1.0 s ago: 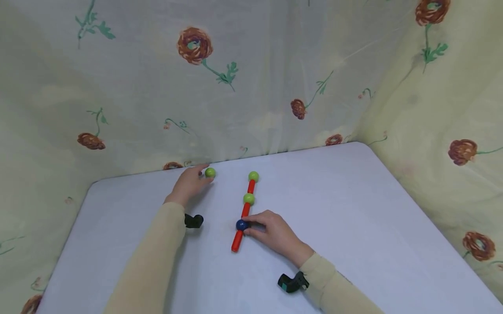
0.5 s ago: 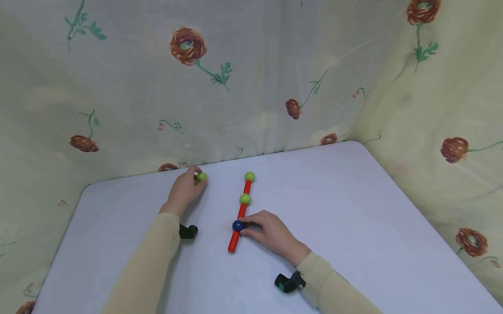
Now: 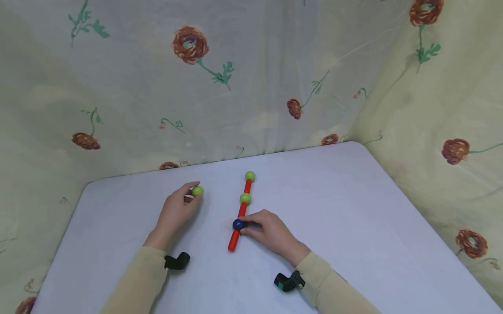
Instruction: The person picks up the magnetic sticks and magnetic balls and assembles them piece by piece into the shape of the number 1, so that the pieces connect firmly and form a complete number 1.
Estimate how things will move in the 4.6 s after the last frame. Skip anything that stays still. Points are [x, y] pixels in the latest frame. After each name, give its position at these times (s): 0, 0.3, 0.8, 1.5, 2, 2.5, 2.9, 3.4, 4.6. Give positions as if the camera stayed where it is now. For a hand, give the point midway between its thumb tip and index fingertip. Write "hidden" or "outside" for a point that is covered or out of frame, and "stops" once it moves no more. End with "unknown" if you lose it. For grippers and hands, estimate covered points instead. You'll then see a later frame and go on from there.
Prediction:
green magnetic ball: [198, 191] [196, 207] [203, 229] [218, 251] [222, 256] [226, 255] [230, 256] [229, 256] [221, 274]
chain of red magnetic sticks with green and blue balls: [242, 210] [242, 210] [242, 210] [242, 210] [242, 210] [242, 210] [242, 210] [242, 210] [224, 222]
left hand: [209, 187] [207, 203] [214, 225] [228, 247] [232, 253] [236, 252] [239, 253] [239, 252] [230, 269]
right hand: [246, 222] [246, 222] [246, 222] [246, 222] [246, 222] [246, 221] [246, 221] [249, 215] [231, 204]

